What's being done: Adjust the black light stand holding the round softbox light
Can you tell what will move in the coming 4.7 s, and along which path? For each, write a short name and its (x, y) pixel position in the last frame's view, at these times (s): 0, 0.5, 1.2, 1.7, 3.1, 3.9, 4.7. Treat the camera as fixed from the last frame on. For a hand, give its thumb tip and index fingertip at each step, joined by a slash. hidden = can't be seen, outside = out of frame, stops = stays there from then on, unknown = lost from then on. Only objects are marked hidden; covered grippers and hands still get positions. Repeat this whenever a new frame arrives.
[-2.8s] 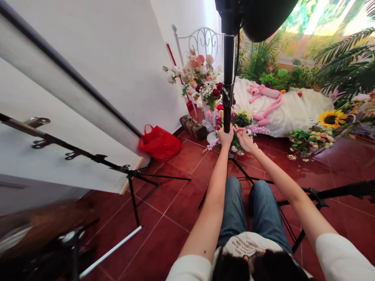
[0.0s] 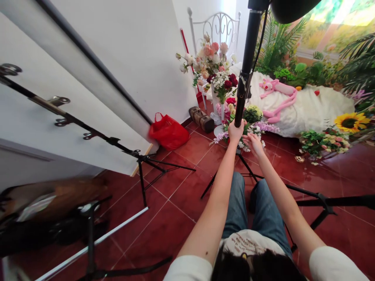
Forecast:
black light stand with round reflector lamp: (243, 89) (245, 92) (353, 128) stops
black light stand with boxy LED video light: (364, 201) (364, 201) (364, 201) outside outside outside outside
left hand: (243, 120)/(243, 124) (242, 123)/(238, 123) (352, 182)/(344, 173) outside outside outside outside
right hand: (247, 133)/(249, 135) (286, 185)/(285, 183) (346, 222)/(342, 220) outside outside outside outside

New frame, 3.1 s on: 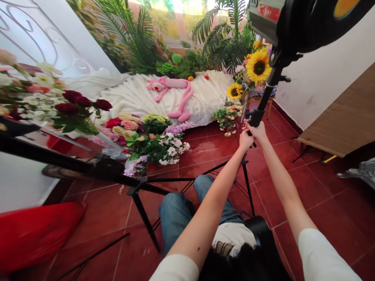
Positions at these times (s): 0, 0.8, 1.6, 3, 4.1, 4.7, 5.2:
black light stand with round reflector lamp: (18, 146) (18, 146) (18, 146) (18, 146) (18, 146) hidden outside
black light stand with boxy LED video light: (256, 117) (268, 85) (268, 87) (266, 87) (246, 139) stops
left hand: (255, 135)/(255, 133) (257, 131)/(255, 136) (257, 132)/(254, 136) (257, 135)/(254, 135) (80, 178)/(80, 178) (81, 152)/(76, 156) (81, 154)/(86, 155)
right hand: (243, 121)/(246, 127) (252, 107)/(256, 105) (255, 142)/(254, 151) (255, 143)/(254, 152) (246, 141)/(240, 145) (122, 150)/(135, 160) (88, 156)/(107, 153)

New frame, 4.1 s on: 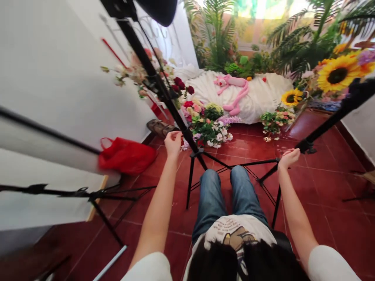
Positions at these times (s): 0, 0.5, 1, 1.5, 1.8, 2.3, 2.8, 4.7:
black light stand with round reflector lamp: (159, 86) (165, 89) (169, 90) (167, 88) (166, 88) (167, 89) (168, 89) (177, 116)
left hand: (180, 133)/(179, 133) (185, 117)/(181, 119) (184, 119)/(185, 120) (183, 118)/(184, 120) (182, 117)/(184, 120) (182, 117)/(184, 121) (182, 117)/(184, 120) (190, 124)/(185, 127)
right hand: (301, 149)/(290, 151) (203, 123)/(206, 133) (184, 121)/(191, 123) unknown

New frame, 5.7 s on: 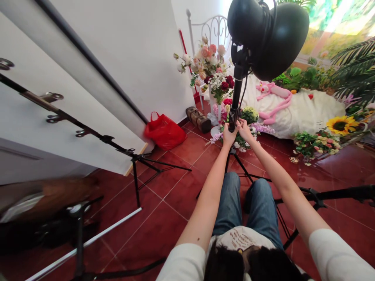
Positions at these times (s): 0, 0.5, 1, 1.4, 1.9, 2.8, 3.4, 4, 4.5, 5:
black light stand with boxy LED video light: (362, 193) (362, 193) (362, 193) (362, 193) (362, 193) outside outside outside outside outside
left hand: (240, 125)/(232, 128) (240, 126)/(232, 128) (240, 126)/(231, 128) (239, 132)/(230, 131) (291, 161)/(283, 154) outside outside outside outside unknown

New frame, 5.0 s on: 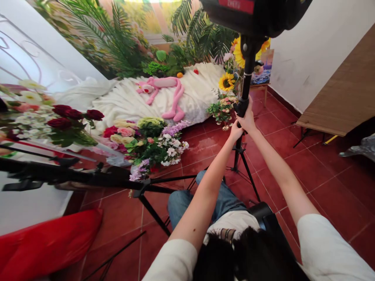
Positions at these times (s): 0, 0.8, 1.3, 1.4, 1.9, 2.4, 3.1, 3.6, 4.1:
black light stand with boxy LED video light: (243, 107) (242, 110) (242, 109) (242, 110) (242, 110) (242, 110) (242, 111) (215, 145) (215, 145)
right hand: (235, 112)/(240, 99) (246, 131)/(248, 126) (246, 129)/(245, 140) (248, 127)/(245, 139) (248, 130)/(249, 131) (245, 132)/(246, 133) (245, 129)/(248, 133) (246, 129)/(250, 133) (219, 136)/(220, 136)

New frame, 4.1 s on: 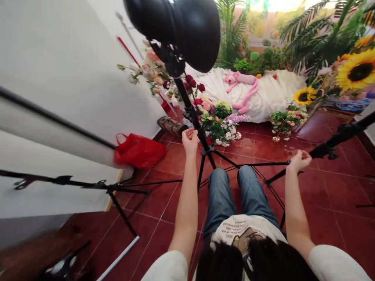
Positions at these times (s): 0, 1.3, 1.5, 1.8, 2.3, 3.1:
black light stand with round reflector lamp: (193, 117) (194, 115) (193, 114) (194, 115) (194, 112) (182, 84)
left hand: (197, 129)/(193, 130) (200, 127)/(196, 123) (200, 127)/(197, 123) (201, 127)/(197, 124) (203, 128)/(193, 120) (198, 125)/(196, 123)
right hand: (294, 144)/(292, 145) (202, 122)/(203, 123) stops

